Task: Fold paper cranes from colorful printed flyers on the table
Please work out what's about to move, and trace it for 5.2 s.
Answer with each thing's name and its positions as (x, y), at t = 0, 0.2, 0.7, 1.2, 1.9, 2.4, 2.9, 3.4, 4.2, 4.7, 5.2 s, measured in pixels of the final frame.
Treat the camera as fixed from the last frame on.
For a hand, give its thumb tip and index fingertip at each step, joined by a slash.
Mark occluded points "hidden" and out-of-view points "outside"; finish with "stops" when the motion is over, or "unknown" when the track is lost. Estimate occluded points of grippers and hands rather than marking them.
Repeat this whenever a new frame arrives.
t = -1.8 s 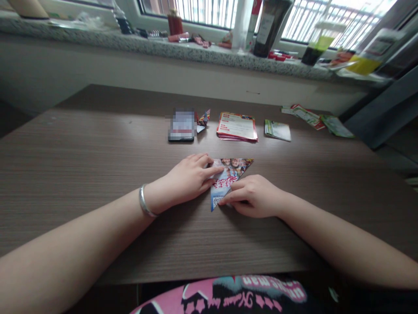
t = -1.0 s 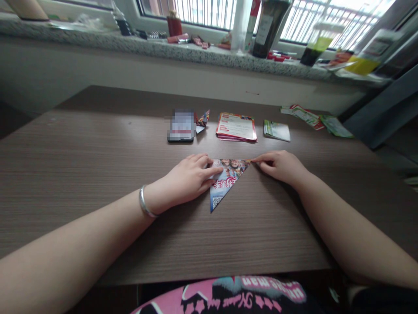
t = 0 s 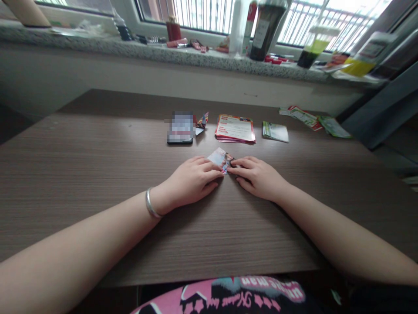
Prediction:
left hand: (218, 183)/(224, 175) (218, 181)/(226, 173) (217, 181)/(223, 173) (207, 176)/(210, 175) (193, 172)/(190, 178) (202, 171)/(201, 170) (199, 173)/(197, 175) (192, 169)/(188, 176) (206, 169)/(205, 160) (203, 163)/(206, 160) (208, 162)/(211, 159)
right hand: (237, 178)/(227, 172) (237, 179)/(225, 173) (237, 180)/(225, 174) (239, 180)/(228, 174) (241, 180)/(227, 173) (239, 177)/(227, 171) (248, 172)/(245, 174) (257, 172)/(260, 176) (249, 170)/(244, 164) (250, 167)/(246, 167) (248, 171)/(244, 174)

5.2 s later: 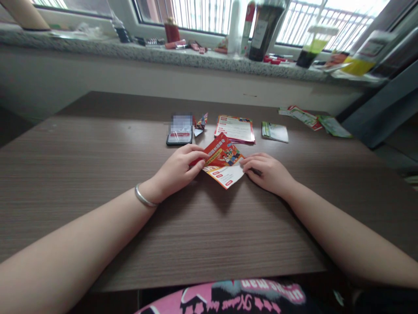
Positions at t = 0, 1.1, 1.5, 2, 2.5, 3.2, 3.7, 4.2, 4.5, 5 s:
left hand: (206, 162)/(209, 159) (212, 180)/(221, 174) (212, 178)/(221, 177) (216, 200)/(220, 181) (220, 183)/(215, 181) (214, 173)/(207, 178) (217, 179)/(208, 180) (211, 171)/(206, 175) (212, 169)/(204, 174) (209, 168)/(203, 173)
right hand: (248, 171)/(244, 174) (247, 175)/(239, 158) (242, 178)/(237, 167) (239, 179)/(236, 180) (239, 176)/(237, 179) (238, 177)/(233, 173) (239, 178)/(229, 177) stops

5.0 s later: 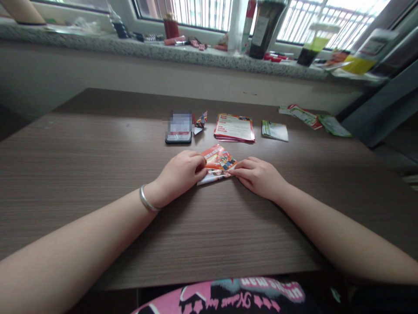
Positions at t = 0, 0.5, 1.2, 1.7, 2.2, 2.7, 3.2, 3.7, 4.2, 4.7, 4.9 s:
colorful printed flyer sheet: (217, 165) (216, 164) (215, 160) stops
left hand: (209, 168)/(203, 172) (210, 168)/(202, 172) (206, 177)/(207, 176) (202, 177)/(208, 173) (204, 177)/(210, 171) (210, 179)/(214, 171) (215, 184)/(216, 172) (217, 186)/(219, 170) (218, 189)/(219, 170) (213, 189)/(223, 170) (213, 189)/(223, 171)

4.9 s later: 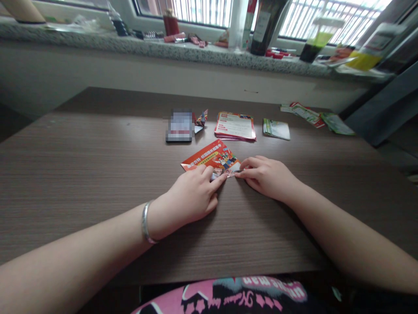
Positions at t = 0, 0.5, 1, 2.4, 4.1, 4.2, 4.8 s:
colorful printed flyer sheet: (216, 160) (216, 161) (216, 161) (220, 161) (223, 164) (223, 164) (226, 181)
right hand: (243, 176)/(236, 178) (249, 174)/(244, 178) (257, 173)/(251, 177) (239, 179)/(234, 180) (262, 178)/(257, 181) (263, 174)/(257, 177) (249, 178)/(239, 175)

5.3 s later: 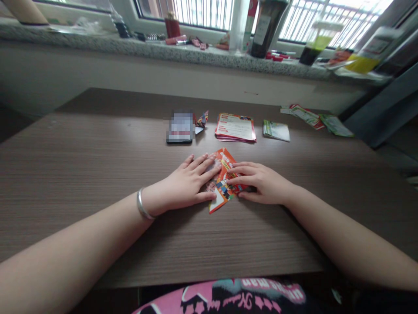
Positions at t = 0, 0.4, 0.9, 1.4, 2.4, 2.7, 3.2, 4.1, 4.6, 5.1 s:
colorful printed flyer sheet: (223, 179) (227, 171) (230, 168) (236, 167) (240, 167) (244, 169) (239, 160) (238, 164) (237, 164) (241, 164)
left hand: (216, 196)/(222, 168) (218, 191)/(223, 168) (217, 188)/(228, 172) (216, 187)/(225, 178) (217, 193)/(230, 176) (217, 191)/(233, 181) (219, 191)/(236, 180) (220, 190)/(228, 183) (218, 189)/(227, 183) (219, 190)/(229, 187)
right hand: (239, 194)/(227, 184) (240, 190)/(228, 175) (239, 190)/(229, 185) (245, 176)/(243, 180) (249, 165)/(247, 164) (253, 167)/(251, 168) (236, 175)/(237, 172) (235, 172)/(239, 173) (235, 171)/(239, 173) (239, 169)/(243, 171)

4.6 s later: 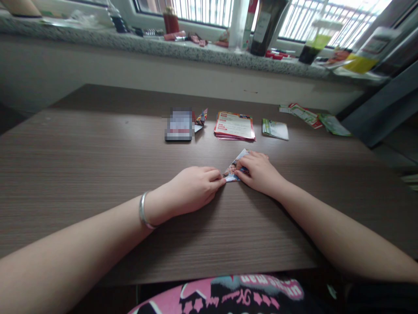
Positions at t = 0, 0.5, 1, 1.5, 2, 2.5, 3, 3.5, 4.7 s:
colorful printed flyer sheet: (237, 164) (241, 164) (246, 155) (246, 155) (246, 156) (249, 153) (235, 154) (235, 156) (234, 158)
right hand: (234, 171)/(239, 173) (239, 169)/(242, 171) (232, 175)/(237, 175) (230, 174)/(235, 174) (231, 174)/(236, 174) (231, 174)/(234, 174) (235, 179)/(227, 177) (237, 179)/(225, 176) (251, 170)/(243, 171)

